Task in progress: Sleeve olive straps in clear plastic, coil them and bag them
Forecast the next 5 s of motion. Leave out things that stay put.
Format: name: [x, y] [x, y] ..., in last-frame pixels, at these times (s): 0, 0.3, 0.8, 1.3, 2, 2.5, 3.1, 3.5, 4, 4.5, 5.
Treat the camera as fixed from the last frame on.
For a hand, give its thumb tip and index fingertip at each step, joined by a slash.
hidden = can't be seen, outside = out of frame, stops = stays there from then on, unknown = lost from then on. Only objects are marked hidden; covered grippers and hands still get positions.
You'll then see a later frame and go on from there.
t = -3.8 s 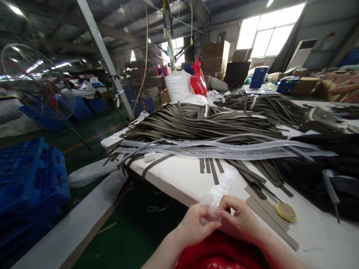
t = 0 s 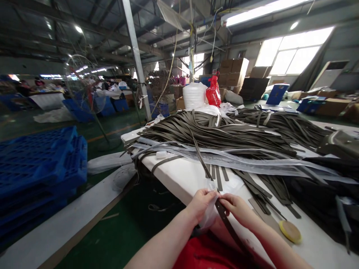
olive strap: [201, 158] [221, 186] [223, 199] [228, 176] [220, 161] [219, 159] [219, 158] [219, 158] [214, 160] [190, 172] [187, 171]
olive strap: [222, 213] [214, 202] [216, 203] [237, 176] [227, 161] [228, 160] [227, 159] [230, 159] [225, 162] [216, 157] [207, 152]
clear plastic sleeve: [209, 209] [207, 205] [207, 199] [200, 206] [202, 213] [202, 215] [202, 213] [203, 211] [203, 211] [195, 221] [195, 225]
clear plastic sleeve: [210, 214] [208, 211] [209, 207] [204, 208] [205, 213] [205, 215] [206, 213] [206, 211] [206, 212] [193, 230] [197, 228]
left hand: [219, 191]/[221, 198] [214, 189]/[215, 194] [215, 189]/[216, 193] [205, 196]/[206, 201] [206, 225]/[209, 232] [207, 226]/[205, 235] [207, 225]/[207, 234] [206, 224]/[207, 232] [206, 223]/[207, 231] [203, 218]/[201, 228] [205, 218]/[202, 226]
right hand: [218, 199]/[217, 203] [238, 218]/[240, 223] [252, 255]/[238, 240] [231, 188]/[225, 194] [228, 169]/[225, 172] [230, 169]/[227, 171] [230, 169]/[227, 170] [232, 168]/[230, 169] [223, 173]/[220, 175] unknown

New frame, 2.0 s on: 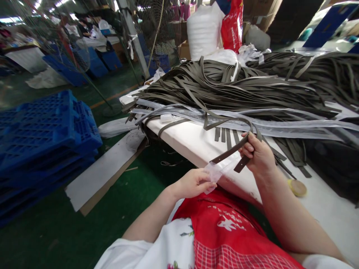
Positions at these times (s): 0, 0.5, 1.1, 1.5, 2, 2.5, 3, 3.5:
olive strap: [238, 123] [238, 121] [238, 120] [238, 119] [232, 122] [199, 136] [196, 135] [195, 135]
olive strap: [249, 123] [251, 122] [250, 121] [254, 120] [246, 125] [237, 119] [226, 111] [221, 114]
clear plastic sleeve: [212, 175] [212, 176] [212, 175] [212, 173] [213, 173] [204, 180] stops
clear plastic sleeve: [215, 175] [215, 176] [216, 174] [216, 173] [216, 173] [202, 186] [206, 185] [205, 185]
left hand: [216, 185]/[218, 189] [217, 186]/[214, 192] [217, 185]/[216, 191] [216, 184]/[216, 189] [216, 183]/[216, 189] [212, 178]/[209, 185] stops
right hand: [249, 133]/[243, 137] [252, 133]/[246, 135] [252, 133]/[246, 134] [256, 132]/[250, 133] [242, 137]/[236, 139] unknown

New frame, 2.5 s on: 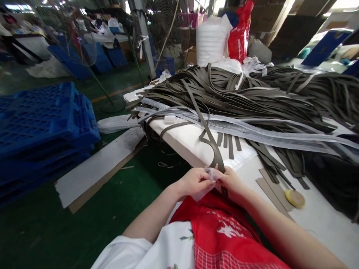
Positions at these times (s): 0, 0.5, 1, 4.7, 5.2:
olive strap: [204, 140] [202, 139] [201, 138] hidden [166, 135]
olive strap: [245, 126] [236, 118] [230, 120] hidden [208, 130]
clear plastic sleeve: [206, 184] [206, 187] [206, 185] hidden [158, 149]
clear plastic sleeve: [204, 191] [208, 190] [208, 189] [181, 185] [168, 177]

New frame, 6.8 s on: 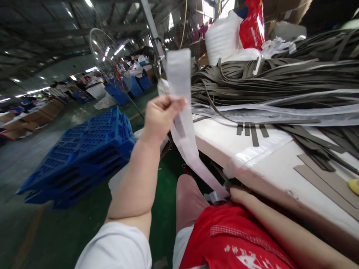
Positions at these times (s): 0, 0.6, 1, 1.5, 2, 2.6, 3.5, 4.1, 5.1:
olive strap: hidden [203, 128] [203, 132] [200, 134] [205, 132] [198, 132] [196, 135] [194, 134] [190, 135]
olive strap: [216, 111] [216, 111] [216, 111] [216, 111] [216, 111] [227, 119] [241, 110] [222, 119] [210, 127]
clear plastic sleeve: [164, 88] [219, 155] [221, 156] [224, 161] [229, 164] [220, 160] [217, 165] [213, 163] [207, 198]
clear plastic sleeve: [192, 157] [232, 163] [234, 179] [230, 183] [235, 180] [228, 173] [224, 182] [221, 181] [208, 205]
left hand: [185, 104]/[183, 107] [233, 168]/[224, 177] [243, 171]/[229, 179] [241, 177]/[231, 186] [238, 176]/[233, 187] [229, 173]/[225, 181] [229, 182]/[228, 187] [228, 172]/[223, 182] [212, 158]/[224, 166]
right hand: [225, 193]/[226, 195] [240, 154]/[242, 159] [231, 167]/[243, 171] [233, 173]/[240, 178] [274, 176]/[271, 176] [281, 130]/[280, 130] [239, 133]/[230, 136] [229, 143]/[220, 147] [212, 156]/[208, 156]

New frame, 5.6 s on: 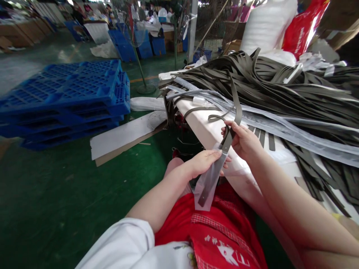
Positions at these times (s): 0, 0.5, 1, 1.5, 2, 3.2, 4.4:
olive strap: [213, 117] [220, 118] [226, 115] [237, 113] [263, 180] [275, 165] [263, 168]
olive strap: [238, 114] [248, 112] [239, 111] [245, 114] [265, 180] [277, 163] [267, 166]
clear plastic sleeve: [206, 187] [208, 187] [214, 161] [219, 160] [232, 179] [230, 179] [233, 180]
clear plastic sleeve: [206, 194] [209, 193] [217, 159] [220, 160] [234, 181] [231, 180] [235, 181]
left hand: [225, 151]/[231, 162] [226, 155]/[233, 166] [220, 152]/[219, 141] [221, 149]/[223, 162] [230, 177]/[236, 177] [228, 170]/[226, 183] [233, 170]/[229, 185]
right hand: [232, 122]/[227, 123] [243, 117]/[240, 117] [246, 114]/[240, 132] [254, 113]/[251, 123] outside/[341, 191] outside [330, 129]/[319, 146]

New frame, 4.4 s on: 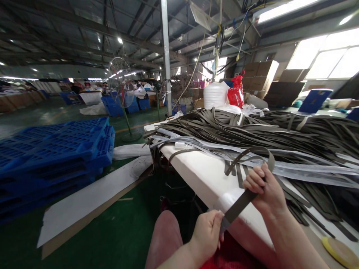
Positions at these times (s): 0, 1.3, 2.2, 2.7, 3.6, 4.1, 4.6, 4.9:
olive strap: [241, 203] [241, 152] [254, 184] [255, 195] [248, 234] [236, 169] [232, 149] [217, 143]
olive strap: [245, 200] [244, 149] [255, 179] [256, 190] [252, 236] [237, 170] [232, 151] [216, 145]
clear plastic sleeve: [224, 226] [210, 221] [235, 228] [241, 244] [244, 235] [240, 170] [238, 150] [221, 144]
clear plastic sleeve: [225, 226] [211, 224] [239, 232] [246, 250] [249, 238] [241, 173] [238, 152] [220, 146]
left hand: [220, 213]/[222, 234] [241, 143]/[239, 163] [327, 93]/[294, 132] outside/[316, 122] unknown
right hand: [263, 162]/[265, 175] [259, 92]/[242, 117] outside/[289, 67] outside outside unknown

